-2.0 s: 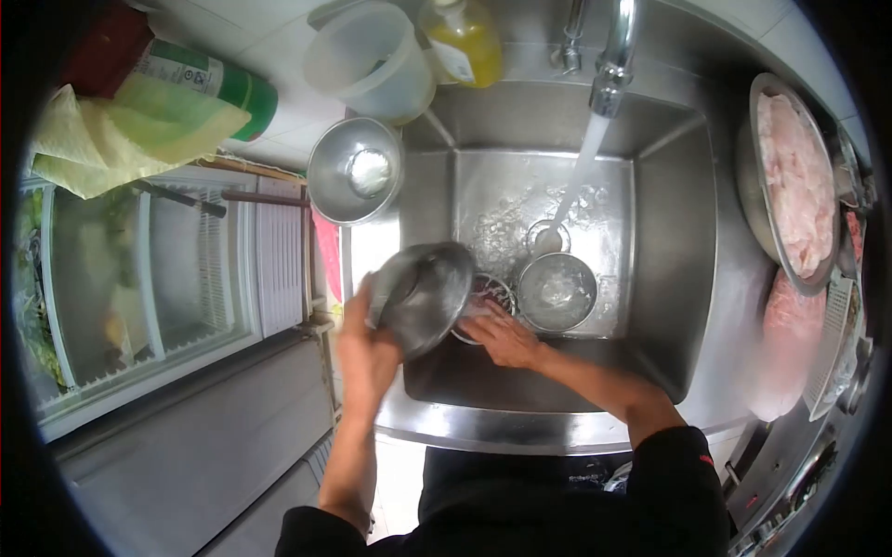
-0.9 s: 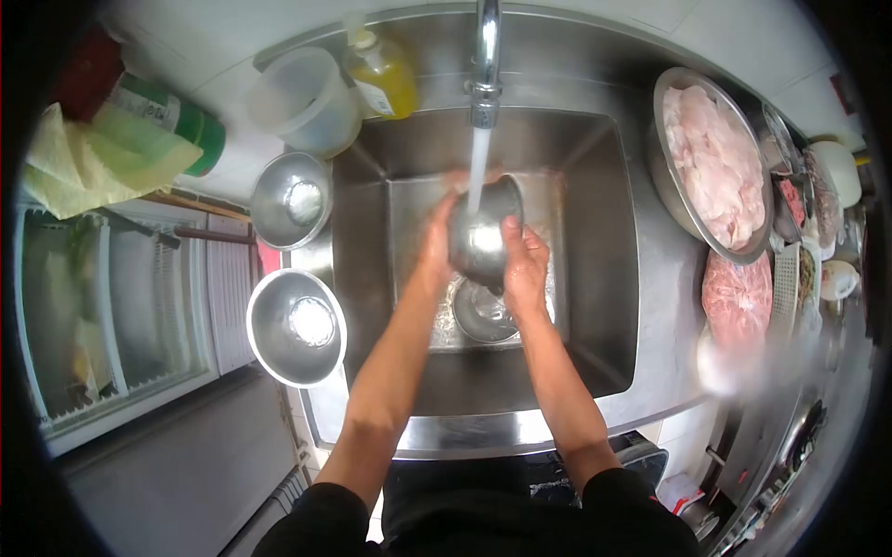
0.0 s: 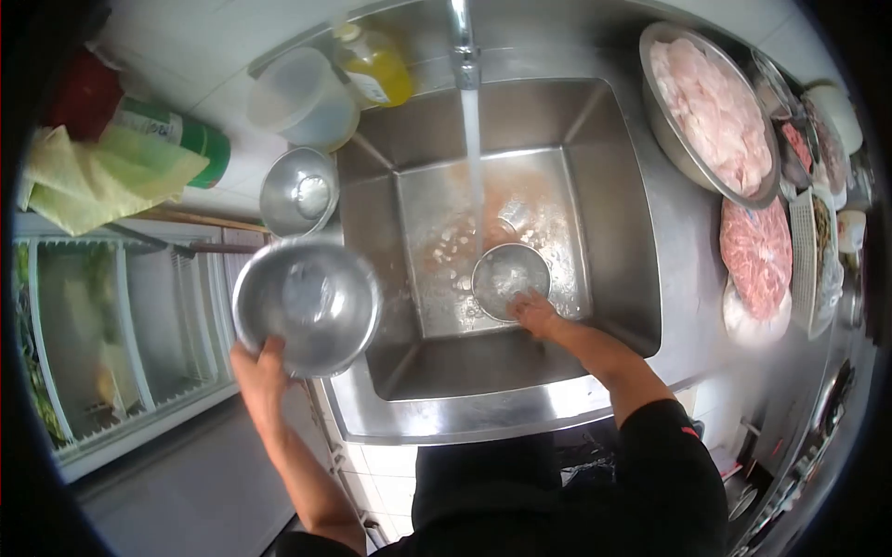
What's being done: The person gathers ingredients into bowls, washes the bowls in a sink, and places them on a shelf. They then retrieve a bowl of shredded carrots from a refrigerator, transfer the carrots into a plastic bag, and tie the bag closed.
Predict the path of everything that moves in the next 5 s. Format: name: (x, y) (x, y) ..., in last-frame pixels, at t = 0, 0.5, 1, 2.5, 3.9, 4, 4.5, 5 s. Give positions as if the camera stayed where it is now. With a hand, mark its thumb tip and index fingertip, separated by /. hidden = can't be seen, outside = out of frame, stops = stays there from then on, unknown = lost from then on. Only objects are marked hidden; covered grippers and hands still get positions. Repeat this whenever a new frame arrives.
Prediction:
steel mixing bowl: (307, 305) (312, 323) stops
steel bowl: (510, 281) (505, 284) (485, 191) (447, 344) hidden hidden hidden hidden
steel bowl: hidden hidden (506, 282) (472, 232) (728, 410) (724, 393) (770, 297) hidden
left hand: (273, 333)/(271, 335) (325, 325)/(322, 309) (449, 181)/(480, 180) (416, 381)/(410, 352) (713, 390)/(727, 374) (702, 390)/(715, 374) (683, 375)/(698, 355) (708, 382)/(715, 353)
right hand: (530, 327)/(504, 308) (495, 275)/(505, 278) (503, 162)/(493, 180) (480, 205)/(478, 216) (716, 442)/(717, 433) (710, 422)/(707, 415) (761, 290)/(754, 290) (771, 367)/(767, 361)

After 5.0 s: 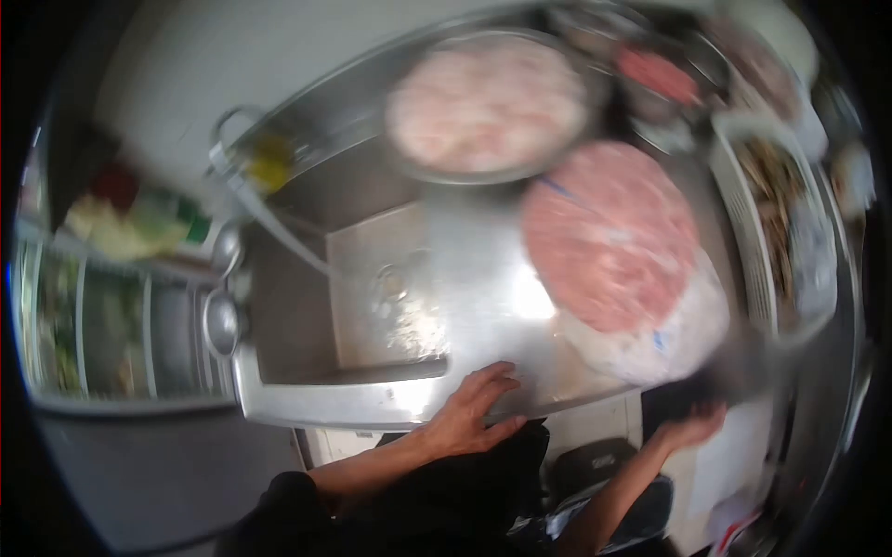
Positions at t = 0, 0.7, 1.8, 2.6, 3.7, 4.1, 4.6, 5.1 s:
steel mixing bowl: (223, 323) (253, 329) (210, 329) outside outside stops
small steel bowl: (227, 251) (227, 251) (260, 319) outside outside outside outside hidden
left hand: (514, 418)/(514, 380) (233, 338)/(239, 334) (219, 347)/(232, 357) (327, 555)/(339, 553) outside outside outside outside
right hand: (719, 404)/(720, 396) (301, 181)/(304, 160) (281, 327)/(274, 330) outside outside outside outside outside

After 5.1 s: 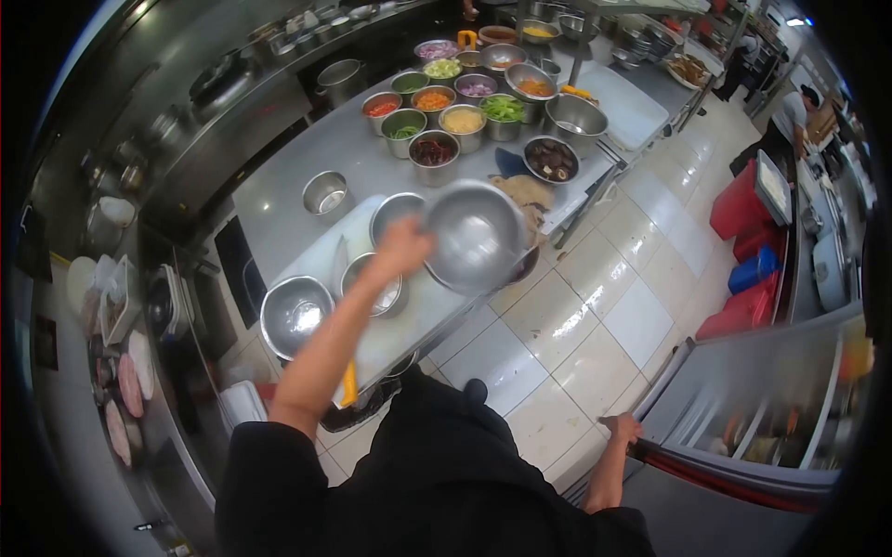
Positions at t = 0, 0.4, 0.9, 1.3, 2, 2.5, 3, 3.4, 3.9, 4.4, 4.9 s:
steel mixing bowl: (297, 317) (297, 317) (297, 317) (297, 317) (297, 317) (297, 317) (297, 317) (301, 324) (294, 257) (527, 187) (630, 170)
small steel bowl: (397, 220) (403, 218) (492, 250) (482, 257) (483, 287) (476, 314) (482, 238) (480, 236) (486, 243) (582, 264) (681, 208)
tan cloth: (527, 198) (527, 198) (527, 198) (508, 208) (491, 192) (549, 323) (490, 171) stops
left hand: (434, 237)/(430, 234) (377, 210)/(378, 207) (351, 211)/(337, 202) (311, 281)/(311, 281) (455, 303)/(442, 288) (459, 334)/(440, 317) (466, 260)/(447, 261) (290, 347)/(275, 360) (283, 277)/(280, 277) (510, 181)/(509, 180) (633, 159)/(631, 162)
right hand: (614, 402)/(626, 399) (579, 287)/(567, 296) (510, 245)/(525, 241) (516, 229)/(529, 201) (492, 174)/(492, 159) (548, 300)/(533, 293) (498, 183)/(499, 161) (474, 227)/(472, 199) (505, 233)/(518, 213) (610, 257)/(609, 262) (701, 214)/(698, 218)

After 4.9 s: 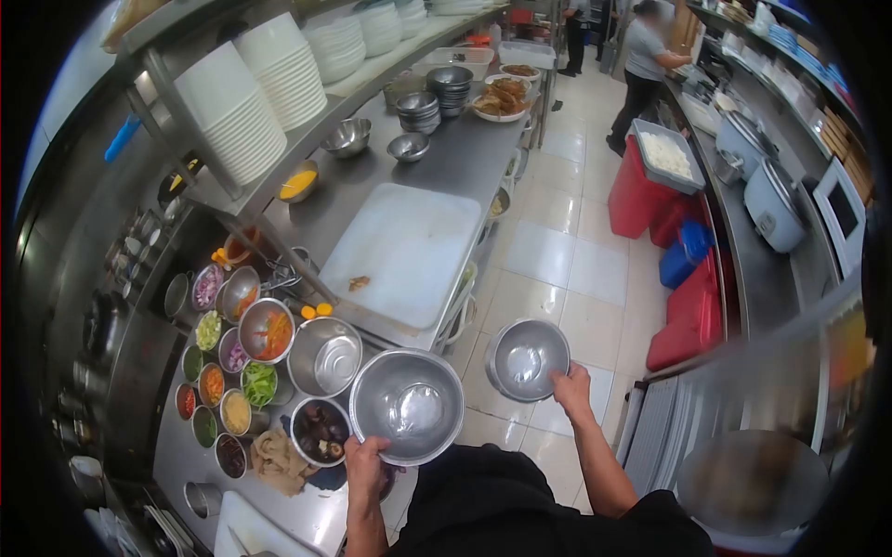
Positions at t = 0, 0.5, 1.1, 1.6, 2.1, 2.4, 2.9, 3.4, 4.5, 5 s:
steel mixing bowl: (407, 407) (426, 236) (432, 180) (416, 187) (413, 152) (450, 134) (463, 132) (463, 131) (464, 119) (464, 119)
small steel bowl: (528, 359) (604, 250) (472, 148) (403, 155) (469, 141) (454, 74) stops
small shallow steel bowl: (408, 146) (408, 146) (408, 146) hidden hidden hidden (430, 84) (413, 100) stops
white oval plate: hidden hidden hidden hidden hidden hidden hidden hidden outside (487, 1)
left hand: (379, 435)/(386, 429) (416, 256)/(419, 257) (435, 192)/(436, 200) (424, 200)/(425, 208) (417, 162)/(417, 170) (453, 144)/(456, 151) (471, 143)/(471, 150) (466, 142)/(464, 149) (475, 141)/(473, 150) (486, 76)/(488, 85)
right hand: (553, 369)/(554, 369) (617, 254)/(616, 255) (493, 141)/(491, 145) (421, 146)/(429, 144) (483, 126)/(479, 129) (474, 65)/(472, 67) (443, 70)/(440, 74) (424, 88)/(427, 89) outside outside

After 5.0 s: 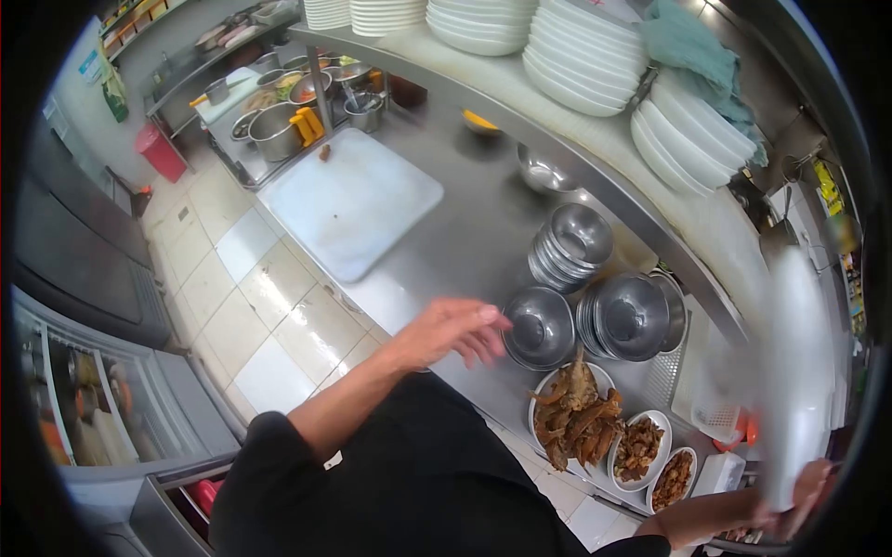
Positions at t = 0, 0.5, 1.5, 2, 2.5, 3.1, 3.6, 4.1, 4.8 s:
white oval plate: (794, 376) (472, 211) (481, 170) stops
small piece of cooked meat: (325, 153) (325, 153) (325, 153) (320, 172) (284, 170) (217, 163) (227, 168) (276, 173) hidden
left hand: (490, 304)/(503, 326) (430, 213)/(443, 213) (317, 154)/(315, 152) (311, 158)/(318, 162) (275, 167)/(285, 153) (212, 162)/(214, 173) (224, 166)/(225, 172) (271, 166)/(267, 174) (165, 90)/(167, 95)

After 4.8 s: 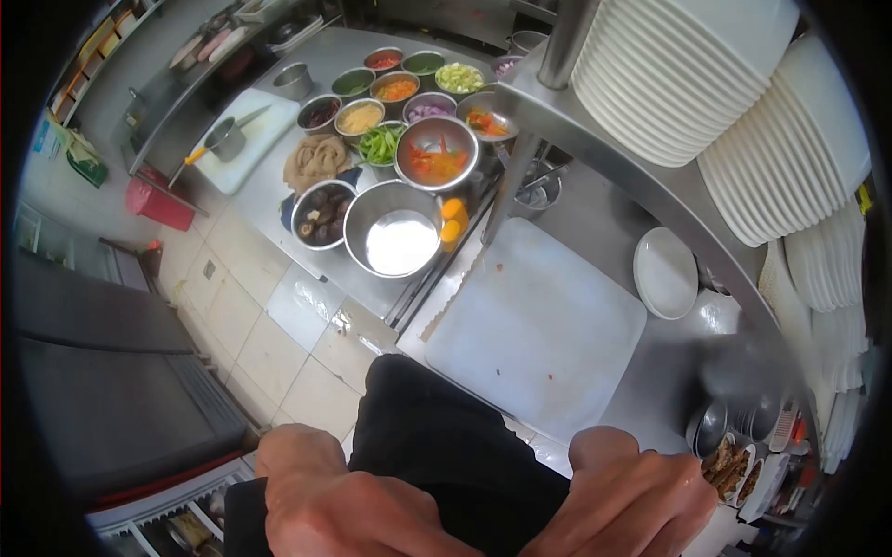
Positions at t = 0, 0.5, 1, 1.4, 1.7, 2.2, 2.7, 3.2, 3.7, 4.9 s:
tan cloth: (315, 162) (315, 162) (315, 162) (315, 162) (315, 162) (315, 162) (315, 162) (312, 160) (268, 152) (299, 164)
small piece of cooked meat: hidden hidden (178, 353) hidden hidden hidden (165, 133) hidden hidden hidden
left hand: outside (386, 548)/(386, 539) (109, 358)/(117, 369) (79, 309)/(82, 318) (62, 268)/(65, 266) (77, 198)/(94, 193) (163, 138)/(163, 136) (198, 156)/(199, 143) (248, 150)/(263, 155) (240, 160)/(250, 162)
right hand: outside outside/(488, 539) (181, 333)/(198, 338) (487, 284)/(491, 286) (518, 299)/(519, 303) (529, 289)/(534, 297) (480, 257)/(509, 265) (294, 163)/(304, 148) (233, 155)/(252, 142) (273, 178)/(296, 162)

